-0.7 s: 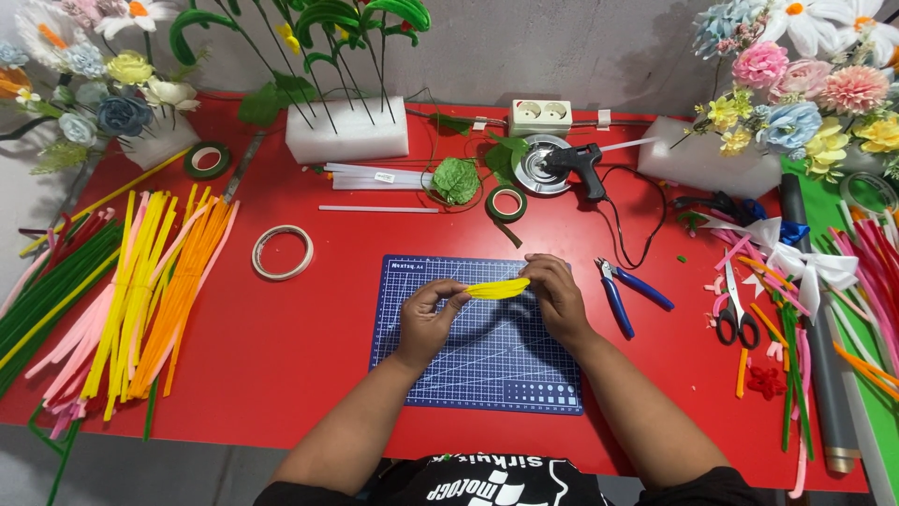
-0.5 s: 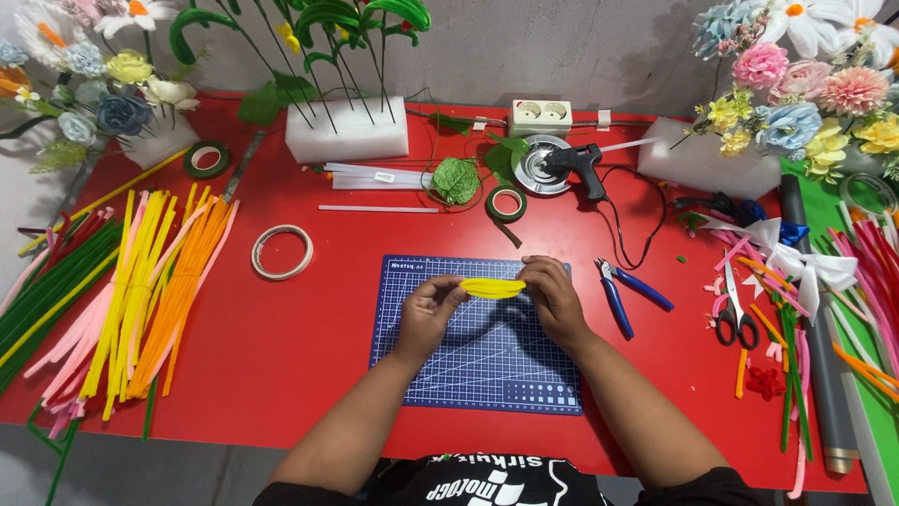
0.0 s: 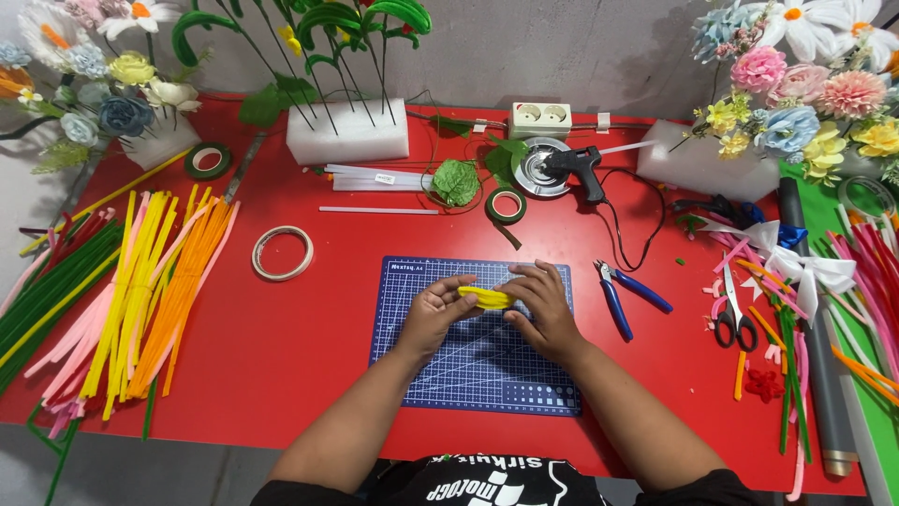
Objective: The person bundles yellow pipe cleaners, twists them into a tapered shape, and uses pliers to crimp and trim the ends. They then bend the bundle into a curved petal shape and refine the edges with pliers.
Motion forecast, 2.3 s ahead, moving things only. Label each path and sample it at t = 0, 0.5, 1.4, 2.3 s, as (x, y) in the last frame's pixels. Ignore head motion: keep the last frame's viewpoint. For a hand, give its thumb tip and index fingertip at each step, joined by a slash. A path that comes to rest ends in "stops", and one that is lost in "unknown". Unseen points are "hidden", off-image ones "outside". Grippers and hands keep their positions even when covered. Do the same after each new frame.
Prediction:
left hand: (475, 297)/(474, 276) (481, 306)/(481, 277) (457, 283)/(456, 262) (134, 287)/(119, 280)
right hand: (503, 311)/(494, 287) (506, 304)/(496, 296) (501, 309)/(503, 285) (509, 283)/(512, 267)

